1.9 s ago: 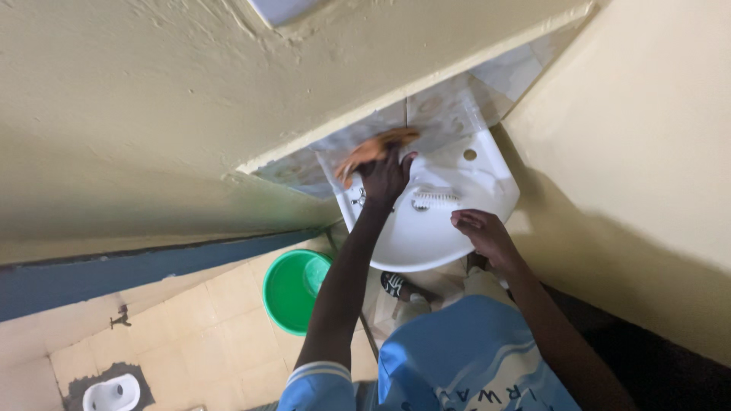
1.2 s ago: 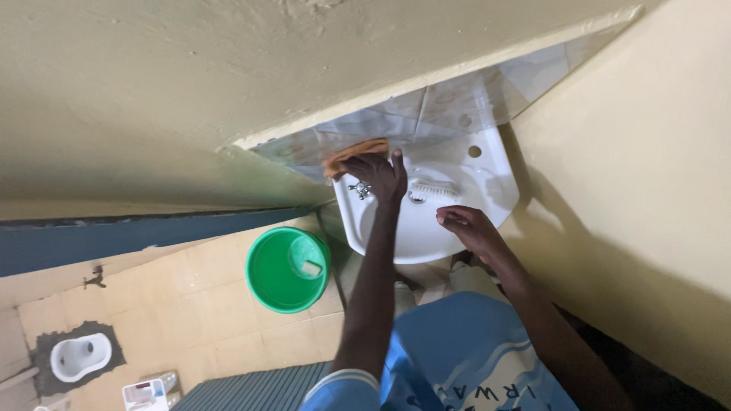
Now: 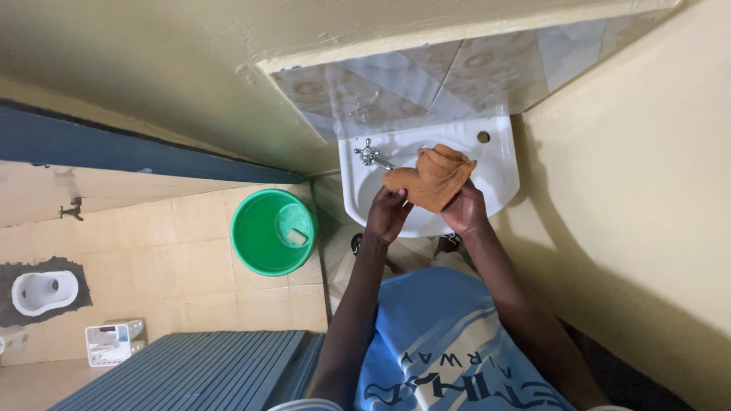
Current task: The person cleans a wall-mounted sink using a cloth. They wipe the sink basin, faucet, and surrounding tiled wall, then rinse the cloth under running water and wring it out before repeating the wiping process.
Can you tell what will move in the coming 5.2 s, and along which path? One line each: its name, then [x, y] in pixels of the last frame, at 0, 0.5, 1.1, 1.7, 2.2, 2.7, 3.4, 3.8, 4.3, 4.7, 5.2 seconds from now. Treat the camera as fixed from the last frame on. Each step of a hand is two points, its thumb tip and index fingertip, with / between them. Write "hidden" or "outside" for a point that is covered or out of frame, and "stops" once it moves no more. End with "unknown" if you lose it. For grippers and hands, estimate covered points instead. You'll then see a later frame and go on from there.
orange cloth: [434, 179] [423, 206] [428, 204] [417, 184] [420, 186] [420, 177] [409, 169] [417, 166] [412, 167] [398, 172] [398, 168]
left hand: [402, 188]/[404, 173] [399, 189]/[399, 186] [375, 142]/[372, 152] [365, 159]/[368, 145] [386, 181]/[386, 184] [406, 190]/[394, 187] [381, 177]/[391, 168] [387, 171]/[397, 164] [385, 171]/[393, 167] [395, 168]/[402, 170] [399, 177]/[397, 168]
right hand: [462, 171]/[443, 161] [438, 187]/[442, 186] [434, 207]/[445, 196] [428, 193]/[429, 179] [436, 180]/[434, 174] [434, 146]/[438, 158] [423, 151]/[421, 149] [438, 149]/[427, 145] [432, 153]/[423, 151] [404, 173]/[406, 166] [397, 166]/[402, 169]

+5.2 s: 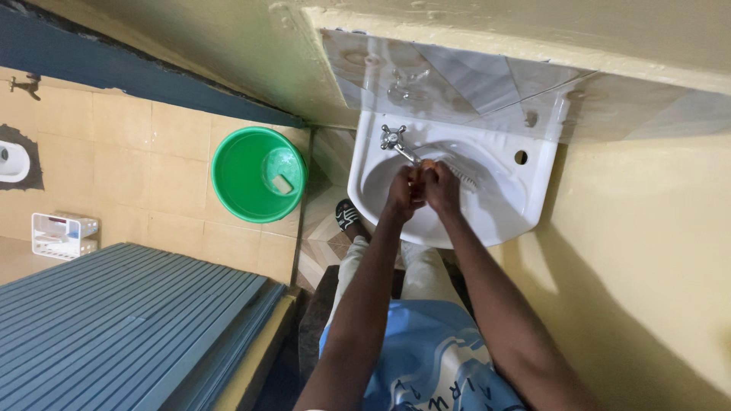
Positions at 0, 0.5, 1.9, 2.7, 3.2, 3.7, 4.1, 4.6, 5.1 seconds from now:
orange cloth: [425, 169] [435, 179] [424, 170] [418, 178] [418, 167] [413, 168] [413, 169] [424, 156] [427, 202]
left hand: [423, 180]/[424, 169] [432, 186]/[437, 199] [416, 180]/[420, 177] [417, 178]/[417, 164] [403, 136]/[389, 134] [399, 140]/[397, 136] [403, 148]/[405, 142] [390, 155]/[397, 142] [429, 178]/[432, 183]
right hand: [425, 167]/[428, 171] [438, 169]/[432, 171] [425, 179]/[422, 166] [425, 179]/[419, 163] [422, 156]/[420, 149] [412, 156]/[417, 151] [418, 154]/[420, 152] [418, 156]/[425, 154] [445, 197]/[452, 190]

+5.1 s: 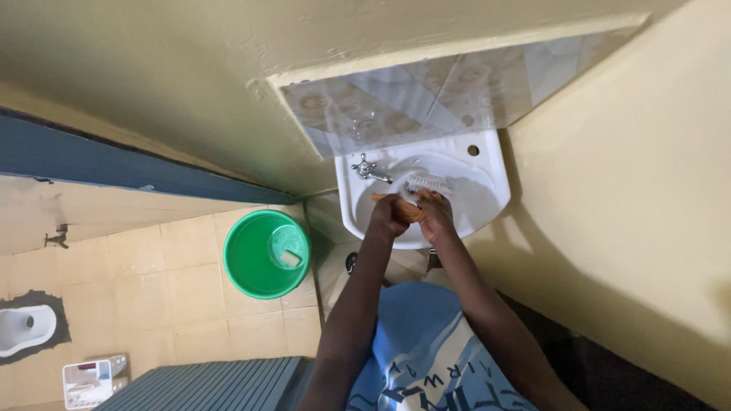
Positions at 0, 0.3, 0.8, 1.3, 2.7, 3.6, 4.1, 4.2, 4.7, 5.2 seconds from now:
orange cloth: [405, 210] [418, 193] [427, 199] [427, 178] hidden hidden hidden hidden hidden hidden
left hand: [400, 190]/[405, 194] [396, 180]/[395, 180] [374, 176]/[380, 179] [395, 151]/[394, 147] [434, 187]/[436, 169] [432, 197]/[448, 169] [438, 187]/[437, 177] [436, 181]/[435, 172] [430, 171]/[427, 167] [428, 177]/[429, 164]
right hand: [417, 198]/[421, 192] [452, 175]/[447, 173] [461, 169]/[464, 166] [426, 192]/[427, 193] [430, 203]/[434, 193] [432, 184]/[436, 187] [435, 213]/[437, 198] [434, 209]/[431, 185] [428, 190]/[437, 146] [434, 183]/[437, 147]

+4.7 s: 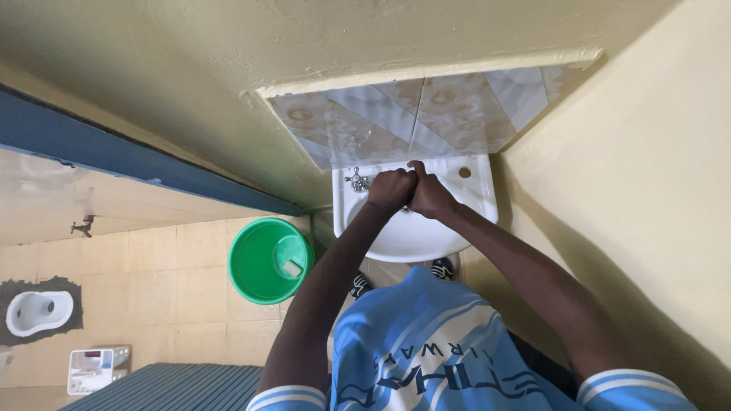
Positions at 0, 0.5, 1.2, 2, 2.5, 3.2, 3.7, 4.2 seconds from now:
orange cloth: hidden hidden [405, 172] [392, 201] [395, 214] [400, 192] stops
left hand: [409, 186]/[406, 182] [406, 191]/[407, 179] [354, 174]/[361, 177] [374, 187]/[375, 176] [375, 182]/[389, 185] [336, 195]/[334, 190] [340, 184]/[336, 184] [399, 188]/[391, 182]
right hand: [404, 203]/[414, 162] [411, 197]/[414, 163] [446, 178]/[442, 177] [432, 193]/[416, 196] [426, 197]/[417, 195] [459, 184]/[461, 169] [463, 166]/[465, 168] [410, 181]/[399, 183]

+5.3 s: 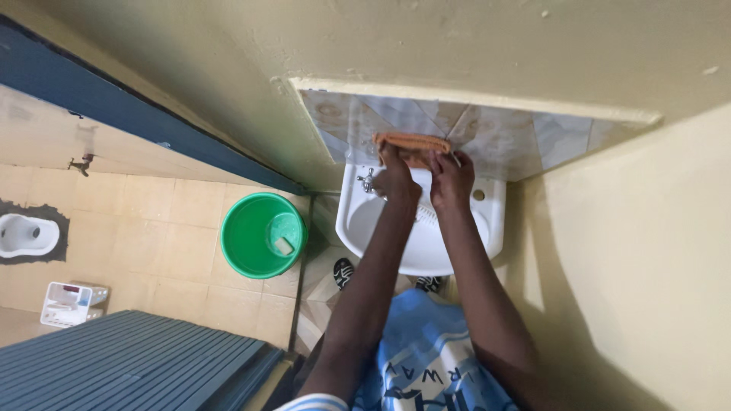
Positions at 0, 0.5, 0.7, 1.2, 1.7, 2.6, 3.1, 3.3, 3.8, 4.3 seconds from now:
orange cloth: [412, 145] [363, 155] [401, 163] [439, 149] [453, 129] [393, 145] [577, 151] [528, 166] [359, 137] [315, 151]
left hand: [391, 144]/[389, 157] [367, 138]/[372, 133] [378, 149]/[378, 145] [452, 169]/[441, 147] [468, 158]/[468, 140] [431, 135]/[425, 136] [535, 173]/[565, 161] [513, 178]/[521, 167] [399, 136]/[363, 131] [319, 152]/[319, 154]
right hand: [442, 153]/[452, 148] [494, 151]/[476, 146] [505, 152]/[483, 151] [512, 156]/[489, 154] [532, 136]/[493, 139] [549, 152]/[507, 161] [585, 178]/[543, 175] [592, 172]/[551, 169] [598, 155]/[544, 157] [608, 159]/[551, 154]

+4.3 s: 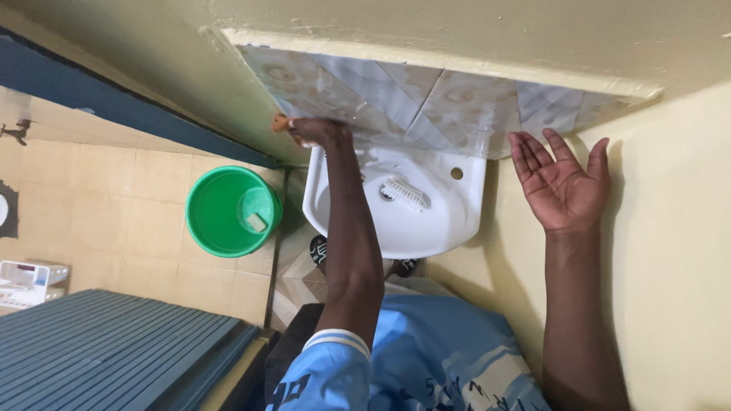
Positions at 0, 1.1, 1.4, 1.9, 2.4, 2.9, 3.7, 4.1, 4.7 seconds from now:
orange cloth: [286, 124] [472, 140] [457, 113] [429, 144] [550, 141] [501, 158] [499, 151] [358, 131] [430, 154]
left hand: [289, 126]/[292, 127] [445, 131]/[469, 108] [499, 129]/[462, 105] [406, 138]/[437, 121] [491, 134]/[560, 114] [440, 151]/[479, 123] [438, 148]/[486, 137] [343, 122]/[359, 103] [384, 146]/[414, 129]
right hand: [609, 141]/[545, 132] [591, 169]/[556, 162] [561, 164]/[533, 160] [569, 180]/[547, 179] [564, 191]/[538, 183] [560, 210]/[535, 206] [521, 207]/[494, 198] [498, 206]/[476, 205] [503, 229]/[477, 225]

